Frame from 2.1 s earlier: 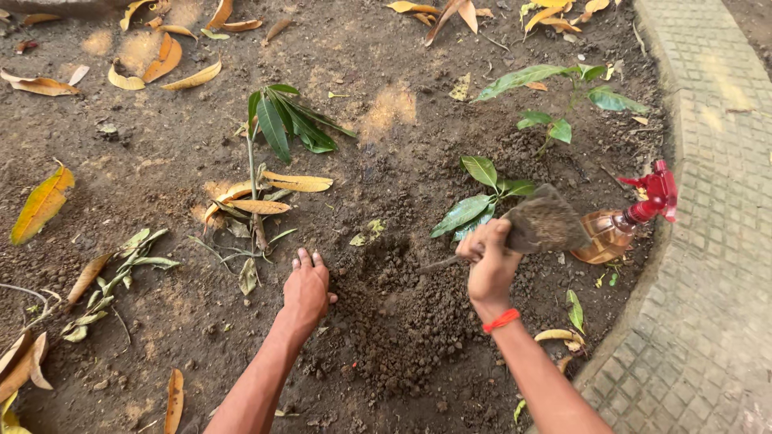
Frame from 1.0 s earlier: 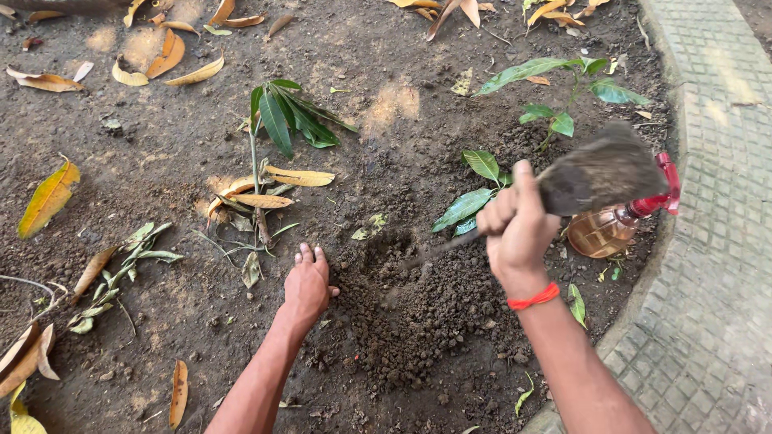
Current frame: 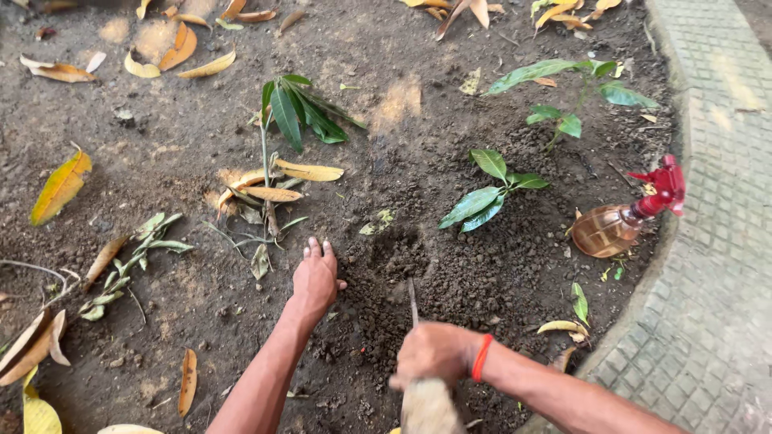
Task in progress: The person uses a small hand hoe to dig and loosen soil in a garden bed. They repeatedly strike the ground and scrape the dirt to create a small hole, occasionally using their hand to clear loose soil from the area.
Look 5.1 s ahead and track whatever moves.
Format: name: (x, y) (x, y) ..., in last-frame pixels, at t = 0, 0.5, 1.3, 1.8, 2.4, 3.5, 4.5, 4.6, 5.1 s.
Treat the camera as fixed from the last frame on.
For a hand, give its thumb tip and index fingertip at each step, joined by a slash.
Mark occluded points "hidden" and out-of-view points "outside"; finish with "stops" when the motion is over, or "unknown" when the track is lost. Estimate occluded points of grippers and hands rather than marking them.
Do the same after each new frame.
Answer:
small metal hand hoe: (423, 388) (497, 193) (405, 393) (462, 273) (401, 385) (520, 251) (512, 240) (534, 238) (504, 238)
right hand: (398, 385)/(415, 378) (462, 188)/(469, 219) (376, 393)/(408, 383) (423, 265)/(432, 292) (374, 387)/(386, 385) (497, 226)/(494, 258) (490, 218)/(488, 252) (505, 216)/(499, 247) (479, 219)/(482, 253)

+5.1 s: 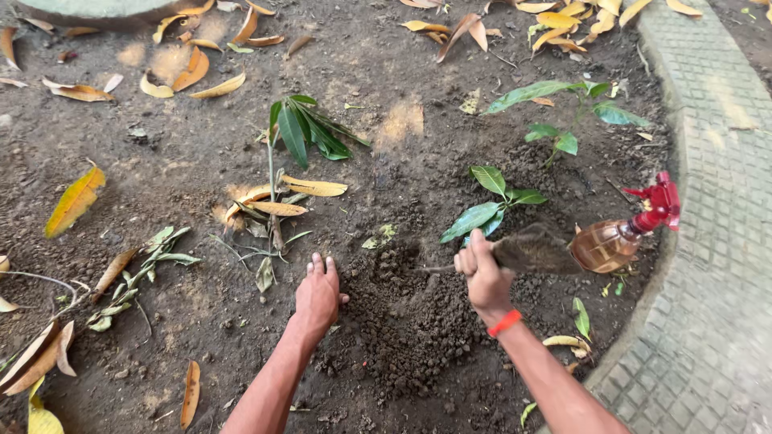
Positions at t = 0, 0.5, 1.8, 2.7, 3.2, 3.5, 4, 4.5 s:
small metal hand hoe: (507, 252) (491, 246) (296, 163) (328, 157) (320, 169) (285, 158) (308, 161) (335, 168)
left hand: (348, 297)/(325, 255) (345, 294)/(328, 259) (317, 206)/(321, 194) (332, 199)/(343, 192) (327, 207)/(340, 202) (310, 199)/(314, 191) (331, 200)/(336, 202) (333, 209)/(346, 204)
right hand: (482, 233)/(485, 267) (463, 230)/(466, 256) (382, 272)/(403, 243) (375, 283)/(387, 268) (371, 287)/(387, 285) (370, 313)/(382, 301) (382, 273)/(397, 251) (378, 306)/(386, 290)

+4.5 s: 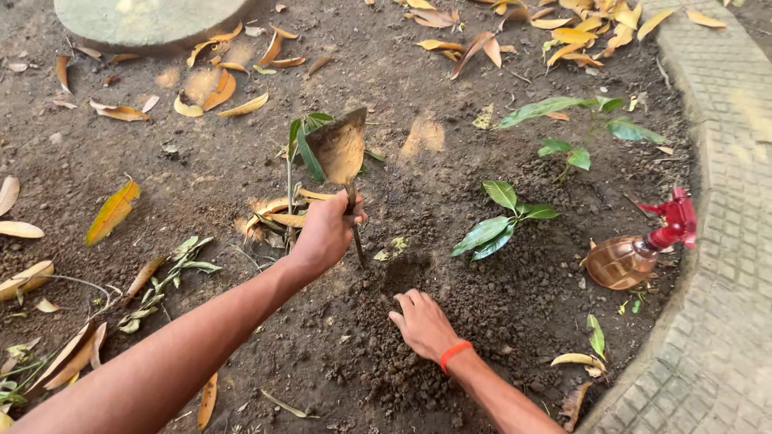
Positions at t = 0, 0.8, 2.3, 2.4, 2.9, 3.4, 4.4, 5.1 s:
small metal hand hoe: (346, 178) (343, 175) (361, 175) (359, 174) (372, 156) (442, 207) (537, 189) (473, 198)
left hand: (345, 218)/(357, 212) (346, 213)/(355, 209) (371, 201)/(376, 207) (360, 192)/(371, 203) (382, 206)/(391, 205) (435, 227)/(430, 226) (364, 284)/(335, 261) (351, 281)/(333, 261)
right hand: (392, 314)/(400, 298) (400, 300)/(408, 274) (403, 294)/(404, 293) (407, 308)/(401, 310) (423, 312)/(420, 302) (421, 240)/(418, 221) (500, 205)/(501, 209) (445, 189)/(450, 220)

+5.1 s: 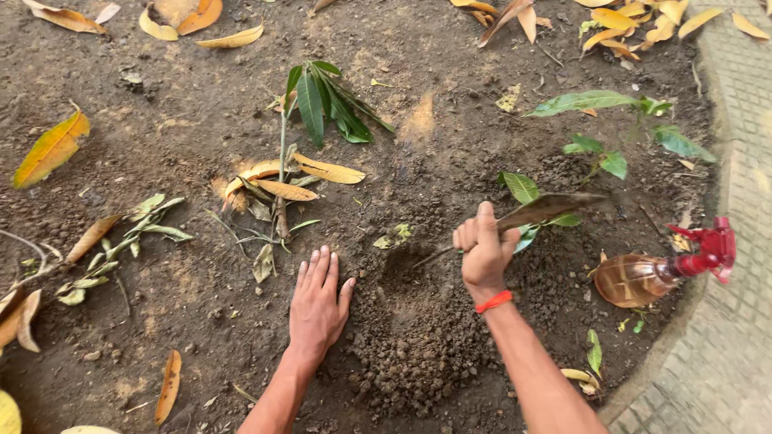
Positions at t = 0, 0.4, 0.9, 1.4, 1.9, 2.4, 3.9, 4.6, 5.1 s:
small metal hand hoe: (519, 217) (514, 224) (523, 240) (496, 247) (492, 215) (487, 221) (535, 223) (516, 213) (512, 208)
left hand: (352, 279)/(332, 253) (350, 280)/(332, 253) (366, 276)/(331, 257) (348, 320)/(328, 282) (335, 335)/(331, 281) (339, 334)/(331, 267) (340, 337)/(333, 255) (340, 329)/(334, 253) (339, 337)/(331, 256)
right hand: (488, 201)/(485, 237) (483, 210)/(481, 248) (489, 228)/(486, 255) (459, 239)/(451, 277) (461, 207)/(470, 240) (454, 213)/(459, 246) (486, 213)/(492, 245) (518, 201)/(480, 230) (498, 204)/(479, 229)

